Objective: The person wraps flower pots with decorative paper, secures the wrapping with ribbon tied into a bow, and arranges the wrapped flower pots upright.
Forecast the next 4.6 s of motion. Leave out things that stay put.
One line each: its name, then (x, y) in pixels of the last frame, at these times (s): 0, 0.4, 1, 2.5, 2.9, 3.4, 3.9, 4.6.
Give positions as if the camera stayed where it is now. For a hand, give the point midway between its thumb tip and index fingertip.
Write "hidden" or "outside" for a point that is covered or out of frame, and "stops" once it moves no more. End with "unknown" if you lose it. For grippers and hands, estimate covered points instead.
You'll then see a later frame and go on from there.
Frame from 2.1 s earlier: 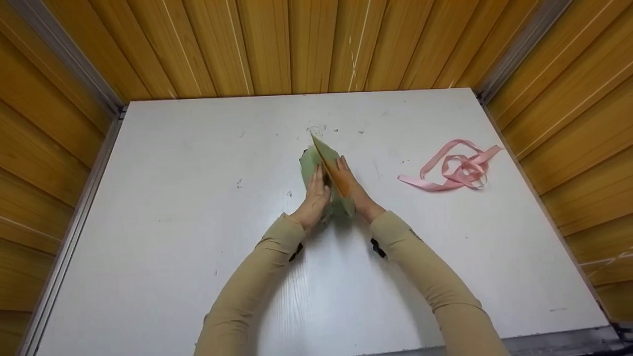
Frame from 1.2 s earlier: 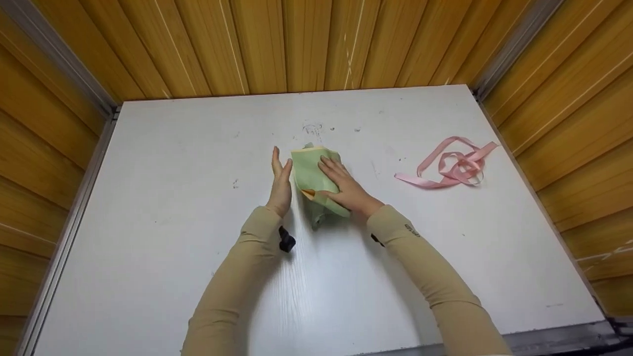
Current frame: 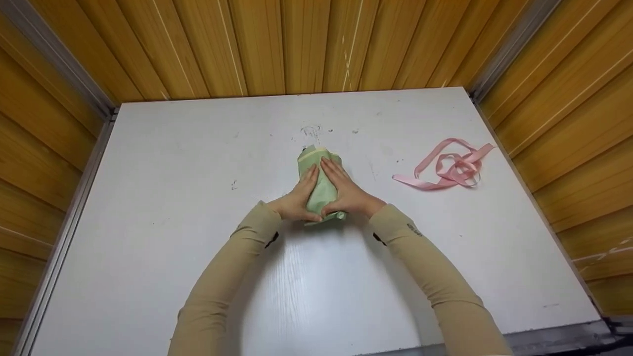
flower pot wrapped in green paper: (322, 185) (322, 182) (322, 182) (324, 180) (323, 182) (321, 183) (318, 186) (323, 203)
left hand: (326, 194) (328, 194) (328, 195) (329, 194) (328, 195) (323, 195) (316, 184) (320, 201)
right hand: (325, 189) (330, 191) (331, 195) (329, 190) (343, 175) (335, 179) (335, 179) (339, 191)

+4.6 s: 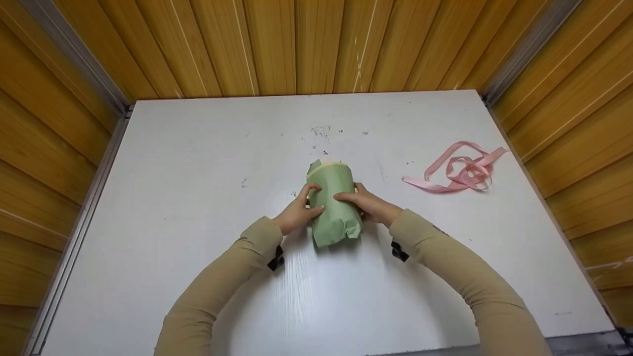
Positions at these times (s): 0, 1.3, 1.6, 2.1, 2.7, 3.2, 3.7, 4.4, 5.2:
pink satin ribbon: (465, 172) (465, 172) (465, 172) (465, 172) (465, 172) (463, 172) (462, 169) (438, 165) (414, 165)
left hand: (329, 201) (346, 214) stops
right hand: (348, 192) (349, 198) (350, 198) (373, 195) (438, 188) (453, 193) (448, 186) (431, 138) (353, 149)

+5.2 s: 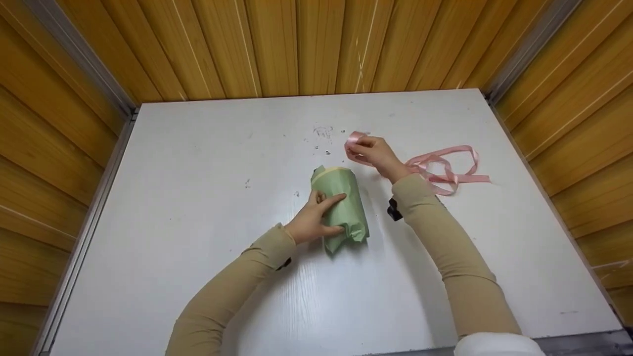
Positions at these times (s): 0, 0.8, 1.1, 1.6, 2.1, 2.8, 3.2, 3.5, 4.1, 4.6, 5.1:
pink satin ribbon: (415, 163) (403, 166) (403, 166) (403, 166) (403, 166) (403, 166) (403, 166) (403, 166) (403, 166) (403, 166) (391, 159)
left hand: (350, 216) (351, 215) (350, 215) (350, 214) (348, 215) (342, 221) (338, 216) (319, 186) (317, 173) (318, 174) (315, 180)
right hand: (354, 149) (328, 165) (339, 172) (345, 203) stops

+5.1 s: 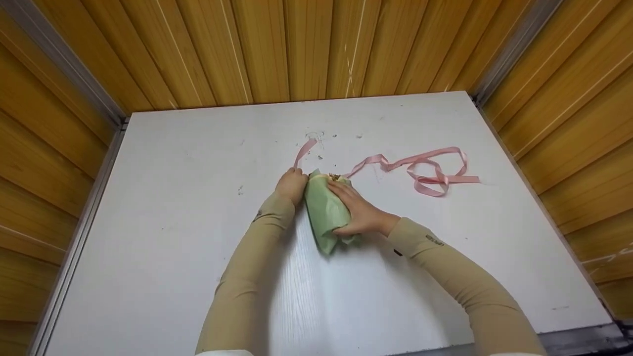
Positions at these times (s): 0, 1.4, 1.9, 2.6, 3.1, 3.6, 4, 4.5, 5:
pink satin ribbon: (382, 162) (363, 168) (352, 173) (343, 171) stops
left hand: (308, 185) (268, 183) (224, 186) (170, 209) (187, 203) (257, 199) (310, 214) (333, 218) (332, 218)

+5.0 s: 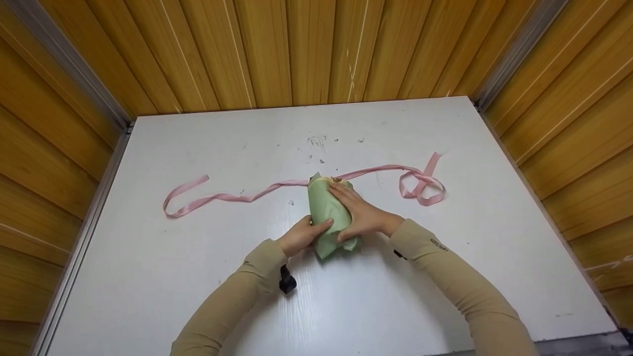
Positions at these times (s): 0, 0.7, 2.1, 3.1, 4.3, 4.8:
flower pot wrapped in green paper: (331, 215) (333, 213) (336, 216) (333, 181) (331, 173) (331, 174)
pink satin ribbon: (344, 176) (344, 176) (344, 176) (344, 176) (344, 176) (364, 164)
left hand: (333, 222) (331, 222) (334, 223) (329, 188) (317, 181) (317, 188)
right hand: (336, 214) (354, 215) (354, 221) (354, 185) (356, 177) (360, 182)

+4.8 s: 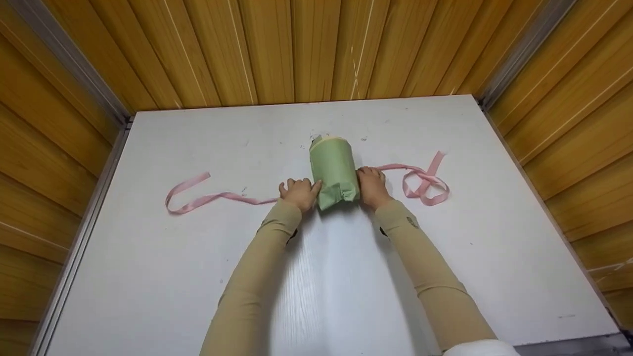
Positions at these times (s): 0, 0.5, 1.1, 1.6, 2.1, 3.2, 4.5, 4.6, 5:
flower pot wrapped in green paper: (334, 173) (334, 173) (336, 172) (335, 173) (335, 171) (329, 213) (326, 216) stops
pink satin ribbon: (377, 168) (391, 184) (399, 186) (397, 188) (399, 191) (393, 212) (389, 220) stops
left hand: (320, 187) (321, 184) (324, 182) (323, 182) (323, 181) (316, 225) (316, 234) (316, 234) (300, 235)
right hand: (363, 181) (363, 179) (358, 178) (350, 178) (352, 176) (349, 220) (324, 230) stops

